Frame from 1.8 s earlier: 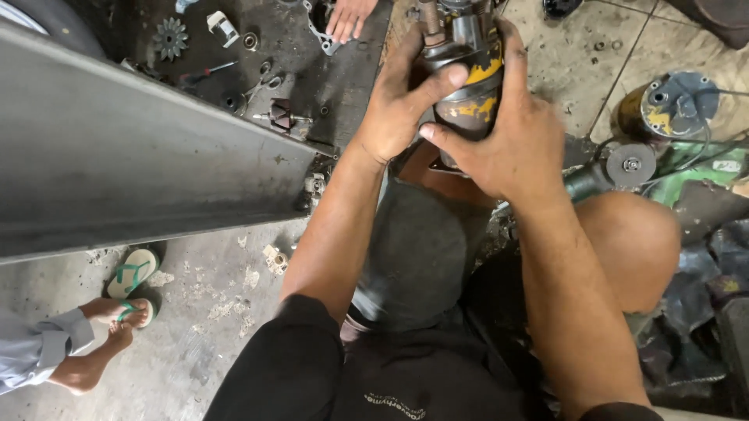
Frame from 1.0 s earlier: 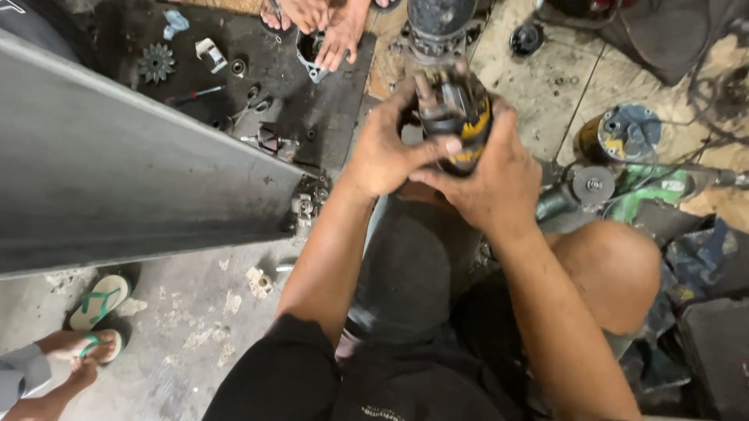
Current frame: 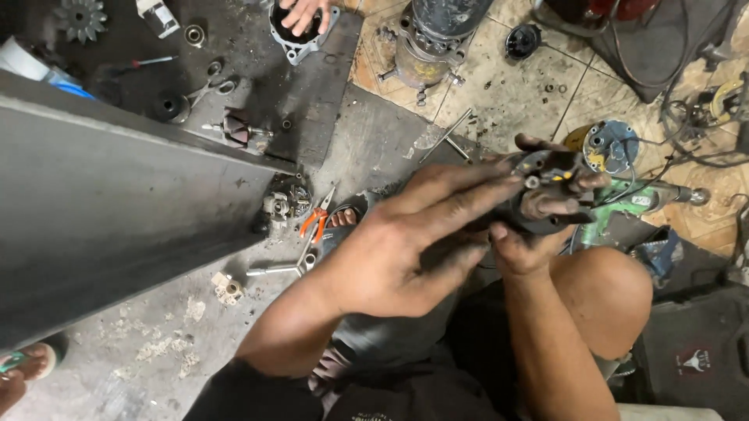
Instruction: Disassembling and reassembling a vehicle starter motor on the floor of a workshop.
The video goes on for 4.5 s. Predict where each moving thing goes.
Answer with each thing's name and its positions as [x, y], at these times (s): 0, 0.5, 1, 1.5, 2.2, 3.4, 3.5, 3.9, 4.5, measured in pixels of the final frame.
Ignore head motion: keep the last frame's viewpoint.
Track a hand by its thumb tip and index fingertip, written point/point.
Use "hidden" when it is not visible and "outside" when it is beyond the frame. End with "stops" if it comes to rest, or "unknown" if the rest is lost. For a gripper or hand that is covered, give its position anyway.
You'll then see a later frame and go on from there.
starter solenoid with black cap and chipped yellow paint: [541, 195] [512, 210] [518, 209] [497, 228] [481, 281] [486, 155] [486, 138] [521, 155] [526, 137]
left hand: [471, 254]/[511, 188] [448, 204]/[471, 169] [473, 196]/[501, 173] [446, 257]/[459, 175] [409, 215]/[447, 148] [406, 226]/[428, 223] [414, 233]/[441, 178] [464, 301]/[448, 172] [476, 318]/[465, 198]
right hand: [495, 228]/[578, 164] [446, 228]/[525, 165] [454, 226]/[526, 161] [440, 267]/[514, 184] [437, 350]/[530, 330] [596, 106]/[530, 65] [635, 90]/[511, 21] [635, 104]/[514, 38] [562, 134]/[503, 90]

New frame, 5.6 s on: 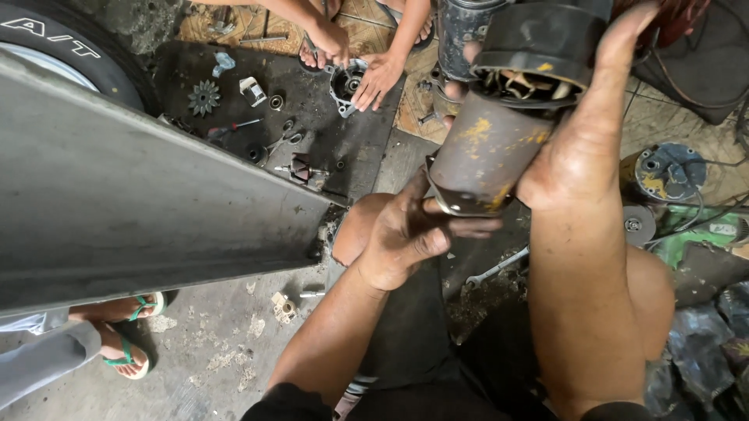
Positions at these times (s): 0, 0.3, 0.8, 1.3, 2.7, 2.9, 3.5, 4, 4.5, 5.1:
starter solenoid with black cap and chipped yellow paint: [506, 123] [496, 130] [520, 127] [432, 172] [428, 175] [428, 175] [424, 178] [417, 183] [419, 181] [415, 177]
left hand: [449, 242]/[454, 163] [435, 224]/[455, 180] [445, 241]/[461, 172] [415, 243]/[424, 213] [382, 160]/[408, 153] [392, 156]/[407, 156] [373, 182]/[357, 154] [394, 176]/[379, 145] [390, 166]/[384, 155] [387, 161]/[380, 147]
right hand: [651, 34]/[522, 11] [637, 37]/[524, 16] [676, 16]/[567, 4] [465, 85]/[431, 105] [442, 103]/[415, 122] [449, 100]/[421, 125] [441, 101]/[410, 117] [432, 110]/[401, 112] [439, 107]/[404, 108] [445, 100]/[413, 112]

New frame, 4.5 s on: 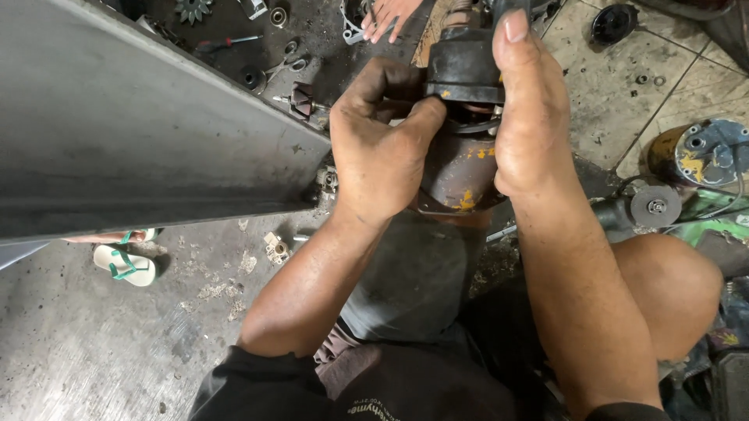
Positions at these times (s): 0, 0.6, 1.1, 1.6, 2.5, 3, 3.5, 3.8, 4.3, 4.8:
starter solenoid with black cap and chipped yellow paint: [466, 131] [462, 124] [467, 110] [483, 119] [493, 103] [502, 111] [492, 109] [501, 116] [489, 107] [486, 93]
left hand: [432, 107]/[428, 92] [430, 100]/[425, 81] [435, 143]/[418, 97] [491, 182]/[436, 112] [502, 173]/[445, 102] [510, 181]/[453, 105] [497, 178]/[442, 107] [503, 186]/[452, 119] [493, 181]/[443, 115] [489, 177]/[438, 110]
right hand: [520, 31]/[465, 32] [529, 23]/[476, 39] [538, 10]/outside [575, 21]/[494, 10] [572, 28]/[495, 14] [606, 21]/[516, 5] [591, 30]/[499, 21] [599, 26]/[482, 31] [599, 17]/[496, 15] [566, 14]/outside

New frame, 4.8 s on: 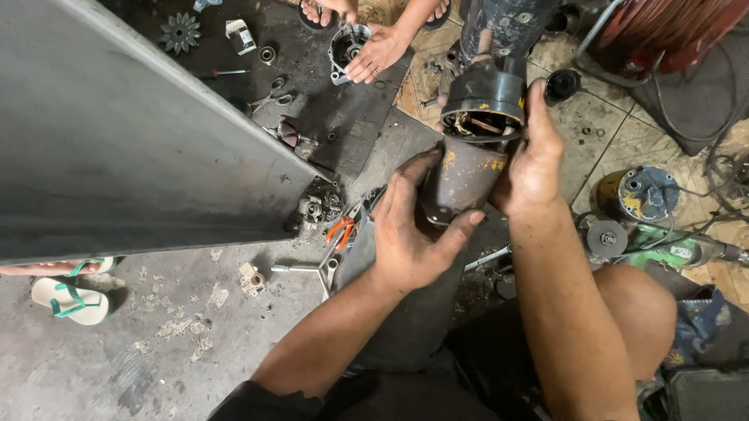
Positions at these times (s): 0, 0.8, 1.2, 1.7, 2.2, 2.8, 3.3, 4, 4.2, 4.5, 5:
starter solenoid with black cap and chipped yellow paint: [475, 143] [474, 167] [446, 204] [424, 169] [486, 164] [557, 144] [572, 141] [591, 140] [572, 155] [550, 160] [541, 170]
left hand: [478, 215]/[434, 155] [474, 222]/[433, 175] [434, 267]/[388, 193] [428, 168]/[401, 134] [519, 97]/[461, 53] [557, 53]/[545, 43] [572, 68]/[564, 14] [578, 167]/[551, 92] [568, 127]/[550, 40] [566, 118]/[553, 33] [560, 124]/[564, 36]
right hand: [542, 86]/[479, 65] [543, 123]/[490, 87] [428, 255]/[449, 141] [400, 213]/[452, 159] [450, 223]/[470, 174] [518, 190]/[595, 119] [569, 179]/[609, 107] [600, 164]/[628, 114] [543, 184]/[612, 126] [534, 205]/[589, 127] [525, 220]/[545, 150]

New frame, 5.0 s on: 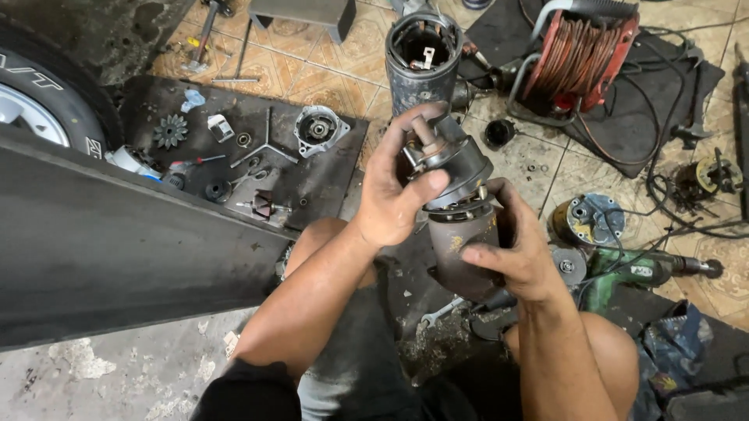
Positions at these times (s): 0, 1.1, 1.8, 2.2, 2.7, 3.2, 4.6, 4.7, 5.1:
starter solenoid with black cap and chipped yellow paint: [460, 216] [476, 226] [482, 244] [480, 241] [468, 222] [479, 217] [483, 228] [487, 228] [535, 228]
left hand: [448, 184]/[438, 119] [443, 182]/[474, 119] [447, 284]/[497, 168] [467, 257]/[499, 150] [453, 176]/[468, 124] [453, 163]/[471, 127] [455, 211]/[495, 137] [460, 210]/[493, 140] [496, 192]/[508, 177]
right hand: [463, 259]/[473, 194] [472, 264]/[473, 187] [453, 294]/[469, 219] [455, 288]/[457, 217] [468, 251]/[459, 183] [506, 239]/[465, 205] [458, 277]/[479, 191] [453, 270]/[484, 192] [482, 246]/[557, 207]

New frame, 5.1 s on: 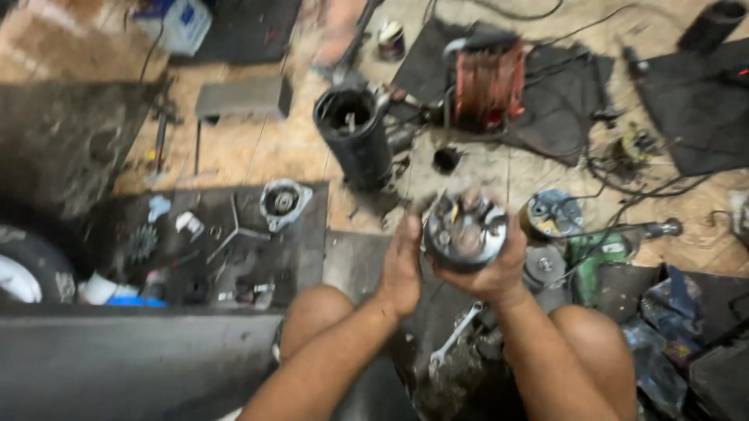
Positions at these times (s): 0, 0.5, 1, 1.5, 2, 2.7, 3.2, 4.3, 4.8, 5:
starter solenoid with black cap and chipped yellow paint: [463, 236] [497, 246] [503, 252] [497, 263] [500, 263] [499, 266] [498, 264] [492, 257] [496, 258] [498, 255]
left hand: [417, 217]/[430, 199] [459, 233]/[482, 222] [465, 223]/[491, 246] [457, 223]/[464, 262] [460, 235]/[480, 226] [458, 233]/[478, 230] [457, 233]/[478, 229] [466, 231]/[476, 231] [461, 231]/[500, 276] [469, 238]/[500, 288]
right hand: [429, 265]/[475, 213] [472, 291]/[522, 216] [486, 289]/[554, 242] [471, 308]/[547, 245] [475, 305]/[542, 243] [475, 305]/[542, 241] [474, 304]/[537, 242] [557, 219]/[502, 207] [552, 202]/[502, 205] [556, 205]/[505, 208]

